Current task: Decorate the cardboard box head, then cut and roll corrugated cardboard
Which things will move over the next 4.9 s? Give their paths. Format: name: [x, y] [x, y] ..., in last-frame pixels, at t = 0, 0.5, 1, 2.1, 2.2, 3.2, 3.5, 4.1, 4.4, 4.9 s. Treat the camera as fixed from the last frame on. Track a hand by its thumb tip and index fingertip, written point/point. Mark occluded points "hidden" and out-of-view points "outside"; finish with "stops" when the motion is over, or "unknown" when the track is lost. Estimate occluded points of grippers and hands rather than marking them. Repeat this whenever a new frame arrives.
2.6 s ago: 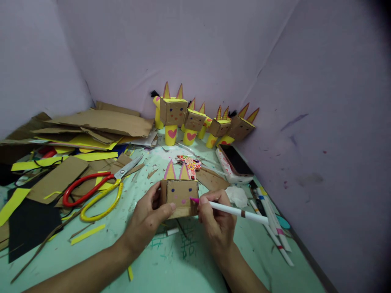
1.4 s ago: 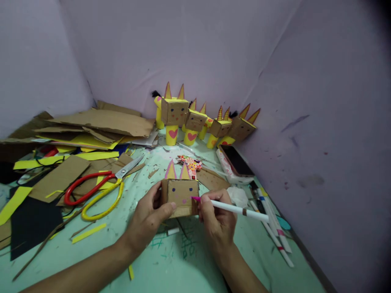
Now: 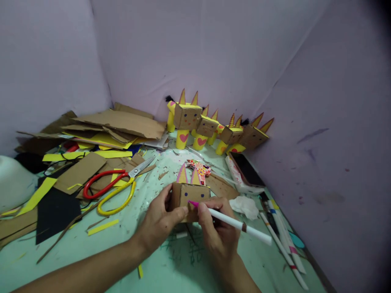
white marker with pink tip: [231, 221] [229, 221] [231, 221] [229, 221] [229, 221] [246, 222] [242, 218] stops
right hand: [200, 204]/[200, 211] [199, 205]/[198, 210] [201, 204]/[201, 212] [199, 205]/[197, 212] [198, 206]/[196, 211] [218, 203]/[215, 212] [215, 202]/[213, 210] [214, 201]/[212, 210] stops

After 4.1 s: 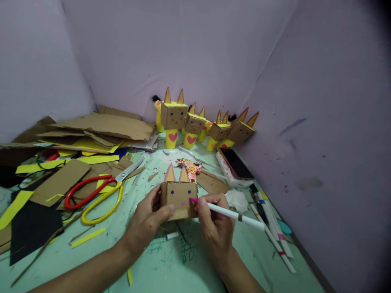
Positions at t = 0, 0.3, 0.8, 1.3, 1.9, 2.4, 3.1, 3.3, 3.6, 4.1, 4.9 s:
white marker with pink tip: [228, 213] [227, 213] [227, 213] [228, 210] [229, 210] [230, 210] [251, 212] [252, 208] [230, 214] [224, 210] [220, 211]
left hand: [176, 203]/[173, 185] [175, 203]/[173, 184] [175, 202]/[172, 184] [175, 204]/[171, 184] [176, 204]/[172, 184] [176, 203]/[173, 184] [172, 197]/[169, 182] [170, 196]/[169, 183] [175, 201]/[171, 182] stops
right hand: [202, 199]/[200, 207] [199, 199]/[198, 208] [200, 199]/[199, 210] [202, 198]/[201, 209] [203, 197]/[203, 208] [202, 197]/[202, 206] [222, 190]/[222, 196] [226, 188]/[223, 188] [203, 203]/[195, 207] [199, 200]/[193, 208] [194, 202]/[188, 209]

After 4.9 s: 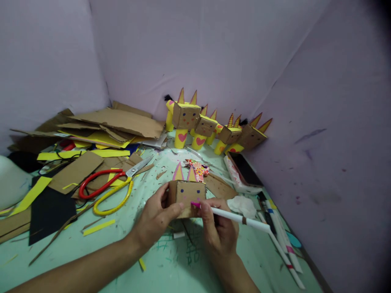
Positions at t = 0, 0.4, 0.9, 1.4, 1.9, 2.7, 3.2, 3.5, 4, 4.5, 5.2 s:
cardboard box head with pink-edged ears: [187, 198] [187, 198] [187, 198] [187, 198] [185, 196] [170, 177] [173, 184] [175, 190] stops
white marker with pink tip: [231, 216] [231, 216] [232, 220] [234, 221] [263, 227] [219, 259] [220, 242] [224, 248] [220, 251] [214, 268] [241, 249]
small white cap of the pink marker: [179, 234] [179, 234] [179, 234] [179, 234] [179, 234] [179, 234] [194, 221] [195, 232] [186, 234] [181, 236] [185, 229]
left hand: [185, 203]/[182, 184] [184, 203]/[181, 184] [185, 202]/[183, 184] [185, 203]/[183, 184] [184, 198]/[178, 182] [178, 186]/[165, 166] unknown
right hand: [205, 203]/[198, 210] [205, 203]/[199, 209] [203, 205]/[198, 211] [203, 205]/[198, 210] [233, 202]/[228, 199] [211, 243]/[201, 235] [198, 226]/[198, 222] [197, 236]/[201, 225] [188, 249]/[195, 233] [179, 251]/[183, 256] [224, 234]/[216, 236]

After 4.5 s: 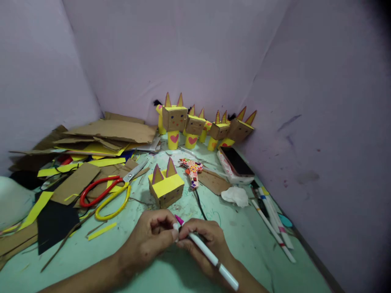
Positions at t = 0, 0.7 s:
white marker with pink tip: [206, 251] [227, 231]
left hand: [180, 232]/[177, 234] [183, 219]/[178, 221]
right hand: [175, 241]/[179, 245] [212, 220]/[207, 223]

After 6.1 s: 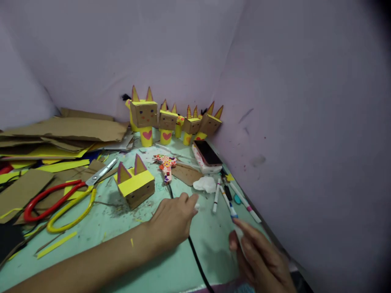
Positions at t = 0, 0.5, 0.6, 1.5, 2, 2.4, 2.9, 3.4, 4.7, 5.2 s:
cardboard box head with pink-edged ears: [136, 187] [136, 187] [136, 187] [148, 192] [151, 193] stops
white marker with blue tip: [239, 229] [229, 198] [199, 182] [185, 190] [195, 202] [199, 204] [195, 196] [195, 207] [190, 210] [187, 209]
left hand: [192, 213]/[195, 207] [120, 202]/[97, 175] [129, 202]/[106, 173] [138, 202]/[141, 175] [140, 201]/[142, 175] [140, 201]/[142, 176] [141, 202]/[142, 176] [141, 201]/[143, 176] [141, 202]/[139, 176] [142, 201]/[139, 175]
right hand: [237, 237]/[227, 226] [211, 201]/[217, 185] [179, 190]/[190, 176] [173, 183]/[178, 180] [174, 191]/[177, 190] [175, 192]/[174, 192] [172, 190]/[174, 190] [171, 195]/[173, 198] [164, 194]/[168, 201] [162, 194]/[165, 202]

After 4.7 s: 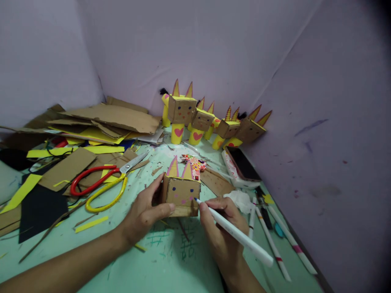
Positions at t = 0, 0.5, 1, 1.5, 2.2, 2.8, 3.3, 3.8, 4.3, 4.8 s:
white marker with blue tip: [235, 232] [231, 230] [231, 229] [235, 230] [231, 229] [245, 235] [242, 212] [238, 217] [234, 219] [234, 220]
right hand: [202, 203]/[204, 212] [200, 202]/[202, 212] [200, 202]/[202, 210] [203, 202]/[206, 210] [201, 202]/[203, 211] [211, 202]/[212, 207] [214, 195]/[212, 196] [208, 198]/[208, 204] [203, 198]/[205, 206] [203, 198]/[205, 206]

